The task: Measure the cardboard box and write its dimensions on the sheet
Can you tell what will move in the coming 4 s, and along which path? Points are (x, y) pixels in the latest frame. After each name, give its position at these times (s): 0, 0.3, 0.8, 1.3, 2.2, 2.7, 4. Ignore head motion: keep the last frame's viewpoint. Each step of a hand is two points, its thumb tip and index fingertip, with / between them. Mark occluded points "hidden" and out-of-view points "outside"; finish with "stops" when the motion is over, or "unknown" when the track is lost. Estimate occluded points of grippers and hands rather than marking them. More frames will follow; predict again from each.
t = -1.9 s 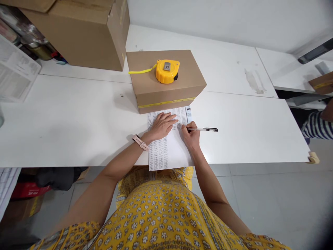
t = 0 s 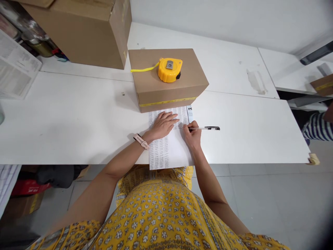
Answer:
yellow tape measure: (170, 69) (170, 69) (170, 69) (170, 69) (170, 69) (170, 69) (183, 78)
black and white pen: (204, 128) (205, 128) (204, 128) (205, 128) (207, 132) (179, 126) (167, 121)
left hand: (173, 124)/(179, 121) (173, 124)/(179, 121) (172, 124)/(179, 121) (173, 124)/(179, 121) (176, 133)/(180, 125) (172, 117)/(175, 114) (205, 85)/(189, 84)
right hand: (185, 124)/(189, 130) (185, 124)/(189, 129) (185, 124)/(189, 129) (185, 124)/(189, 129) (191, 123)/(193, 123) (192, 125)/(187, 113) (212, 69)/(200, 79)

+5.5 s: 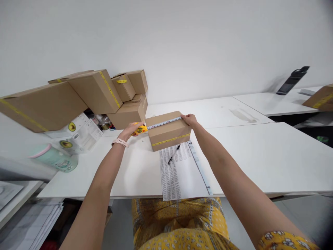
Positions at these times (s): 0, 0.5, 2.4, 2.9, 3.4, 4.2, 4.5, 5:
yellow tape measure: (140, 128) (140, 129) (139, 126) (138, 128) (141, 142) (161, 160) (156, 155) (145, 131)
right hand: (180, 116)/(184, 119) (180, 115)/(179, 117) (184, 116)/(184, 120) (184, 116)/(184, 120) (184, 109)/(183, 114) (184, 126)/(184, 123) (182, 128)/(186, 122) (178, 162)/(176, 156)

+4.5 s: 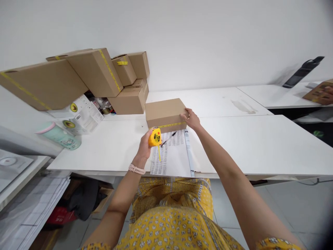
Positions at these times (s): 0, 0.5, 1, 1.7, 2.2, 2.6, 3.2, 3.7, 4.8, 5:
yellow tape measure: (155, 137) (146, 115) (154, 106) (162, 97) (166, 103) (161, 102) (172, 169) (169, 163) (178, 174) (168, 172)
black and white pen: (169, 139) (169, 139) (169, 139) (177, 138) (200, 135) (194, 150) (176, 153) stops
small cardboard box with yellow tape stripe: (166, 116) (166, 116) (166, 116) (166, 116) (169, 122) (165, 128) stops
left hand: (152, 130)/(156, 130) (143, 108)/(146, 107) unknown
right hand: (182, 114)/(186, 109) (175, 146)/(173, 140) (170, 146)/(167, 142) (176, 145)/(172, 143) (189, 141)/(186, 137) (186, 151)/(182, 151) (181, 149)/(175, 153) (177, 122)/(179, 131) (165, 109)/(169, 112) (173, 98)/(173, 104)

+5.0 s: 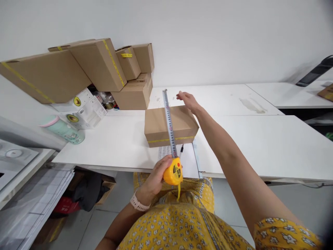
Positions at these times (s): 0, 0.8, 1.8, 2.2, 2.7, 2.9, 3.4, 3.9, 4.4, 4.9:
yellow tape measure: (174, 172) (144, 140) (177, 185) (176, 190) (178, 193) (178, 192) (178, 192) (178, 180) (180, 157) (179, 157)
left hand: (171, 158)/(175, 158) (142, 132)/(145, 131) (180, 176)/(182, 176) (178, 179)/(179, 178) (181, 182)/(182, 184) (180, 182)/(181, 181) (180, 182)/(181, 183) (180, 171)/(179, 165) (180, 148)/(179, 143) (180, 150)/(178, 144)
right hand: (180, 94)/(179, 100) (196, 114)/(196, 106) (196, 105)/(196, 105) (196, 105)/(196, 105) (196, 105)/(196, 104) (195, 106)/(188, 103) (187, 109)/(177, 102) (188, 112)/(178, 103) (188, 115)/(178, 105) (188, 115)/(179, 104)

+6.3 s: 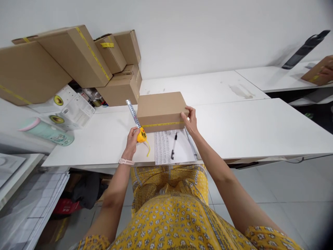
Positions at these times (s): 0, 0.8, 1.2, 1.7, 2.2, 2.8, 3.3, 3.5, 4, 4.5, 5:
yellow tape measure: (141, 135) (172, 174) (157, 144) (157, 105) (155, 107) stops
black and white pen: (174, 145) (174, 145) (174, 145) (180, 146) (205, 134) (188, 126) (187, 120) stops
left hand: (140, 129)/(138, 130) (176, 182)/(169, 155) (166, 148)/(146, 121) (165, 109)/(160, 91) (182, 153)/(183, 140) (182, 152)/(183, 140) unknown
right hand: (182, 113)/(186, 108) (192, 151)/(188, 151) (179, 143)/(180, 144) (180, 147)/(176, 143) (213, 132)/(202, 135) (183, 129)/(186, 131) stops

